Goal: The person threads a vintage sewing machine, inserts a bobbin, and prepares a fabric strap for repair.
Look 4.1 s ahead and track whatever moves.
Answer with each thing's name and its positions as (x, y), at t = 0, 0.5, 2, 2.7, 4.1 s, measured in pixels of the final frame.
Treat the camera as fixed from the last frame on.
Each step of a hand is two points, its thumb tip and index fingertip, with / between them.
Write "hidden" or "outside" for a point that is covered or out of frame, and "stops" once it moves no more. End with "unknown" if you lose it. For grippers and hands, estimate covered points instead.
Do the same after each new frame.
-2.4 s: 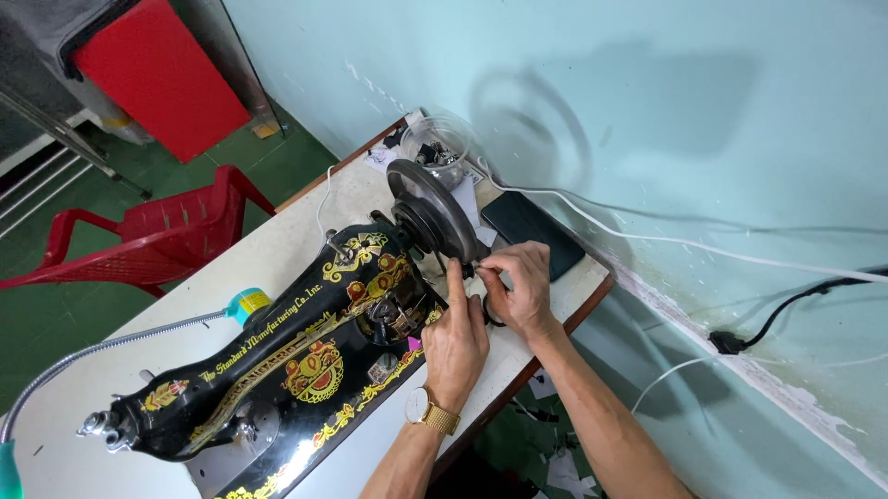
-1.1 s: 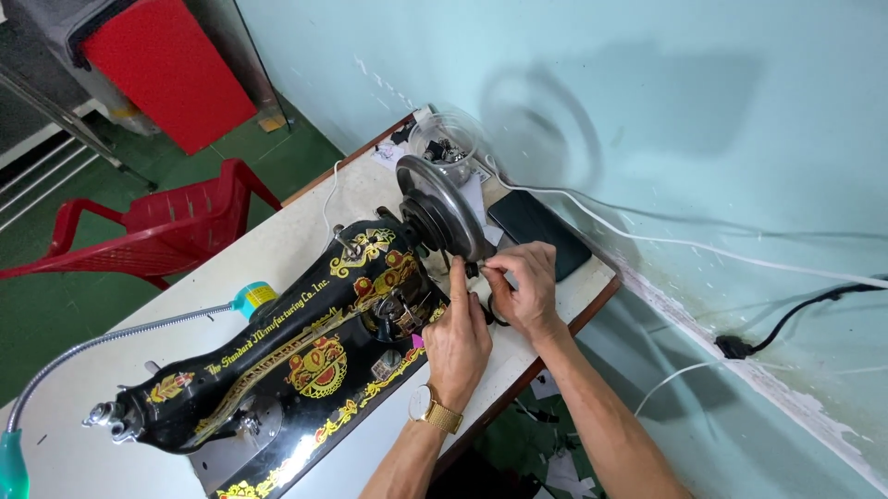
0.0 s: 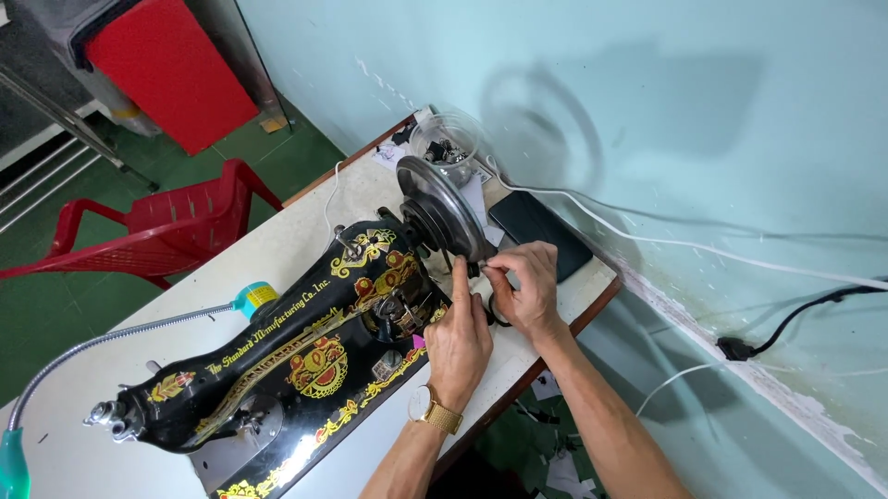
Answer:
small metal bobbin: (473, 269) (471, 271) (472, 273) (462, 321) outside
left hand: (476, 299)/(459, 256) (477, 301)/(455, 257) (482, 300)/(459, 257) (475, 331)/(453, 286) outside
right hand: (484, 262)/(487, 263) (482, 265)/(485, 264) (483, 265)/(488, 265) (477, 301)/(480, 299) (458, 473)/(444, 446)

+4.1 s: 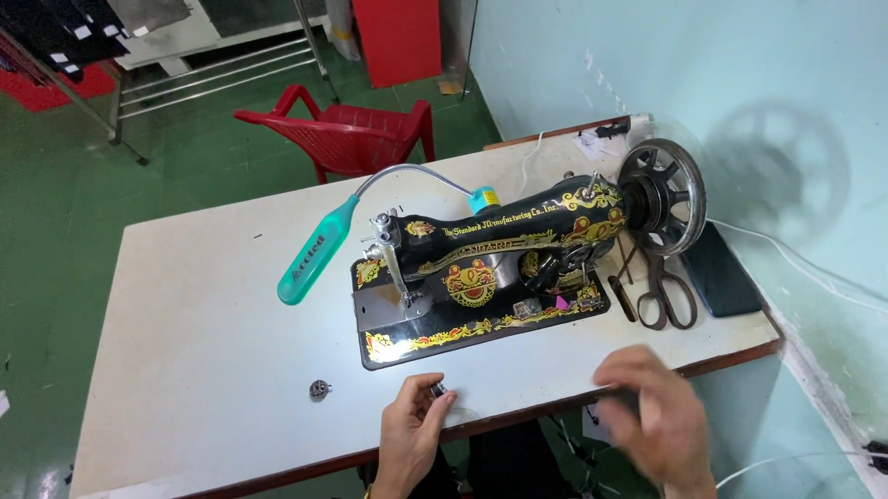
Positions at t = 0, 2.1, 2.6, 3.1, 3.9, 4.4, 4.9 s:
small metal bobbin: (438, 390) hidden hidden (250, 396) (316, 339) stops
black thread spool: hidden hidden hidden hidden (507, 366) (568, 269) (611, 152)

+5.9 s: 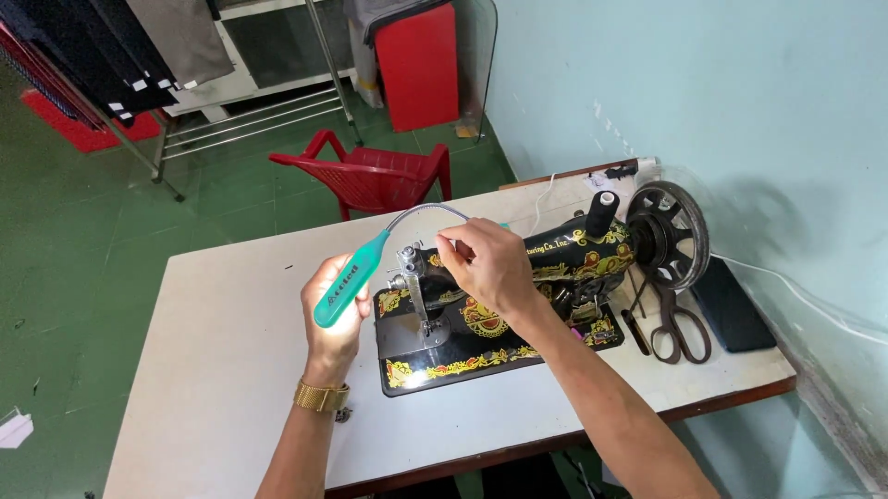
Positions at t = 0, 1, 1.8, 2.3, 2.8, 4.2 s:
left hand: (362, 265)/(372, 281) (396, 286)/(405, 301) (392, 288)/(405, 290) (410, 326)/(424, 326) (448, 398)/(456, 402) (466, 414)/(463, 415)
right hand: (435, 244)/(435, 243) (432, 243)/(436, 243) (433, 244)/(435, 242) (431, 260)/(424, 254) (435, 369)/(421, 374) (673, 332)/(674, 304)

